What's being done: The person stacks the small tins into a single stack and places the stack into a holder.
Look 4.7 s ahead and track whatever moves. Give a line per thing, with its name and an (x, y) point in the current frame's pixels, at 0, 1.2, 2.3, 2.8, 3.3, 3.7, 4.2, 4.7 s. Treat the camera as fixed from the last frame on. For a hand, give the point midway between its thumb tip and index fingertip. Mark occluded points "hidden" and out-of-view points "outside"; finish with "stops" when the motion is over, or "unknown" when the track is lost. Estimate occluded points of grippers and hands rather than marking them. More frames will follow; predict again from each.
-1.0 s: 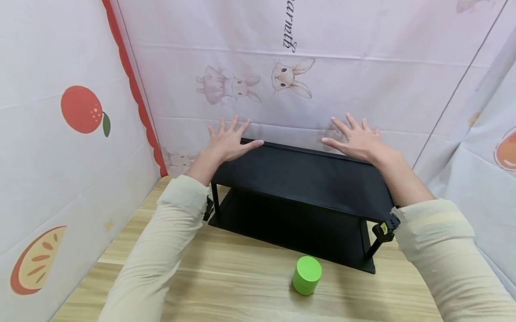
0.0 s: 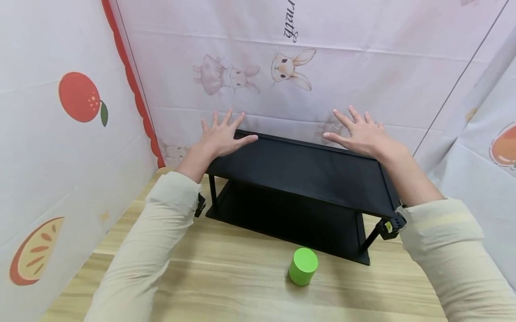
left hand: (247, 124) (242, 153) (228, 171) (229, 170) unknown
right hand: (326, 122) (352, 162) (359, 203) stops

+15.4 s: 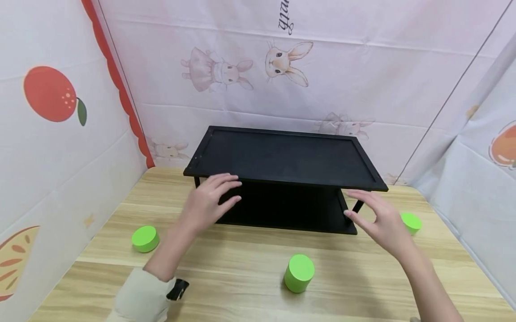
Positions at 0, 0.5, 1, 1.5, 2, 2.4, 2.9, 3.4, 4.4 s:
stack of two green tins: (299, 273) (299, 273) (299, 273) (299, 273) (300, 273) (300, 272) (300, 273) (299, 270) (293, 261)
left hand: (238, 192) (267, 237) (279, 267) (290, 277) (292, 277) (292, 277) (292, 276) (291, 275) (285, 264)
right hand: (343, 205) (320, 239) (304, 263) (299, 271) (297, 273) (297, 272) (296, 272) (296, 271) (290, 262)

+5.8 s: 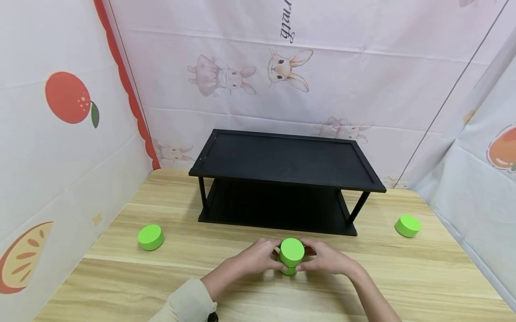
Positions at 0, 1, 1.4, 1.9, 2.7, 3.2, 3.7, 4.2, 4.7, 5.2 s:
left hand: (285, 259) (283, 260) (277, 256) (263, 249) (237, 241) (211, 228) (184, 221) (154, 220) (147, 227) (149, 233)

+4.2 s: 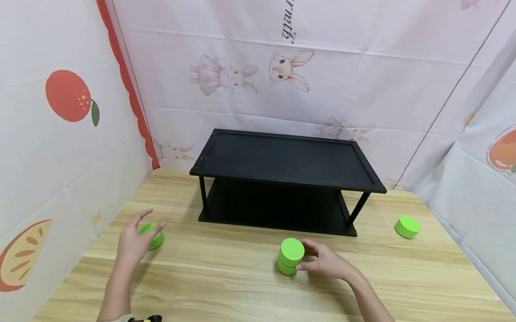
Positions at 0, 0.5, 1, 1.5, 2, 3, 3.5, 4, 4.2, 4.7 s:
round green tin: (152, 236) (152, 236) (151, 236) (151, 236) (150, 237) (151, 237) (154, 236) (159, 233) (161, 234) (169, 232)
left hand: (154, 215) (147, 223) (148, 229) (148, 233) (148, 233) (148, 233) (152, 231) (157, 230) (159, 230) (166, 228)

